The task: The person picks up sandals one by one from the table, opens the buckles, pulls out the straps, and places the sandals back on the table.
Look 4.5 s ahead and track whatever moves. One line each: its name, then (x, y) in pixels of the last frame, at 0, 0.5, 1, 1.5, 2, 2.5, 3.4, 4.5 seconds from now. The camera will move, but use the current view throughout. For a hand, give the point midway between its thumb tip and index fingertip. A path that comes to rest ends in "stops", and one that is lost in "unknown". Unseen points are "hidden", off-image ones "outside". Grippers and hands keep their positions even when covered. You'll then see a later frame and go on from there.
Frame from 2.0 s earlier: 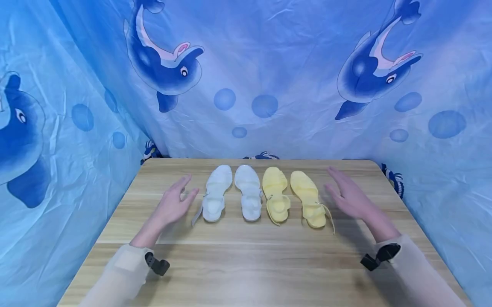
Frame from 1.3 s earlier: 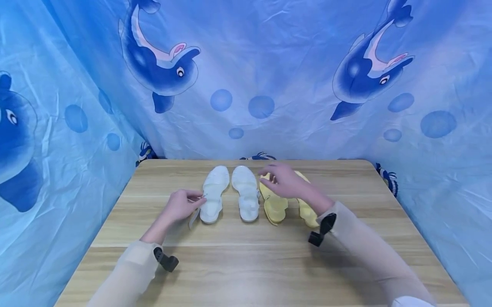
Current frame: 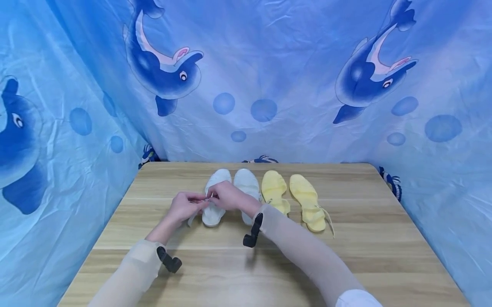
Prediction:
white sandal: (215, 198) (215, 198) (217, 205) (223, 234) stops
left hand: (203, 201) (202, 204) (204, 212) (212, 245) (214, 253) stops
right hand: (202, 201) (202, 204) (207, 211) (215, 242) (216, 250) stops

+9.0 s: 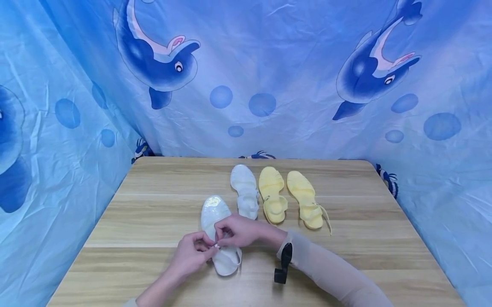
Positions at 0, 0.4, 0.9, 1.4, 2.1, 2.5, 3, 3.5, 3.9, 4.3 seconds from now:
left hand: (210, 252) (210, 252) (211, 252) (211, 252) (211, 252) (212, 251) (211, 247) (190, 217) (216, 246) (214, 244)

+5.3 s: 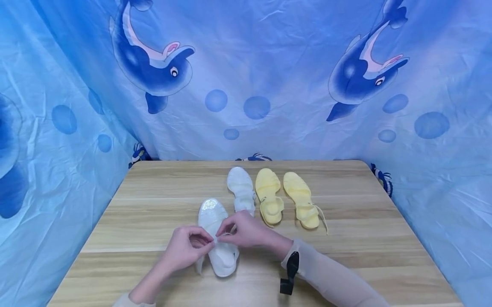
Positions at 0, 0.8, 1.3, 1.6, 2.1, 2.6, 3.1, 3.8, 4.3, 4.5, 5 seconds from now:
right hand: (213, 242) (214, 244) (211, 244) (213, 242) (216, 244) (211, 246) (212, 249) stops

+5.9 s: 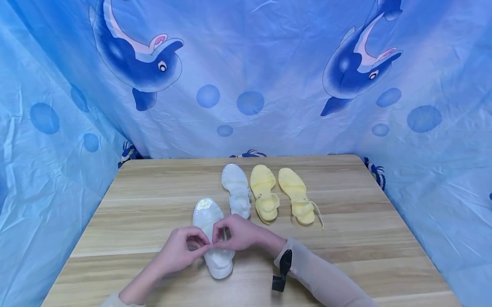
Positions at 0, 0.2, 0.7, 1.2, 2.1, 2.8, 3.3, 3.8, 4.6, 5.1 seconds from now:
white sandal: (213, 238) (212, 238) (213, 238) (212, 237) (212, 238) (212, 238) (212, 237) (205, 218) (189, 199) (190, 201)
left hand: (206, 250) (205, 250) (205, 250) (205, 249) (203, 249) (202, 237) (202, 201) (196, 184) (185, 170) (207, 166)
right hand: (208, 249) (206, 249) (207, 250) (209, 249) (208, 249) (207, 246) (209, 267) (200, 244) (180, 220) (202, 209)

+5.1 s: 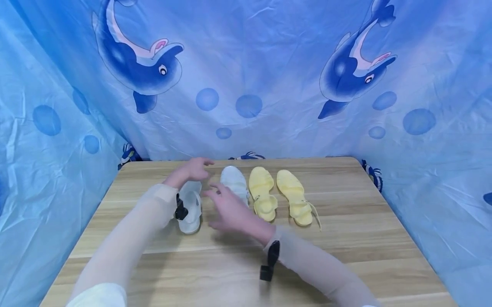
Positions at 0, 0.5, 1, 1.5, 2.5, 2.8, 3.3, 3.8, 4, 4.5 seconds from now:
white sandal: (237, 194) (236, 194) (235, 194) (235, 208) (236, 234) stops
left hand: (206, 168) (229, 173) (229, 172) (226, 185) (241, 226) (247, 237) stops
right hand: (200, 210) (230, 214) (229, 214) (231, 240) (255, 234) (249, 240) stops

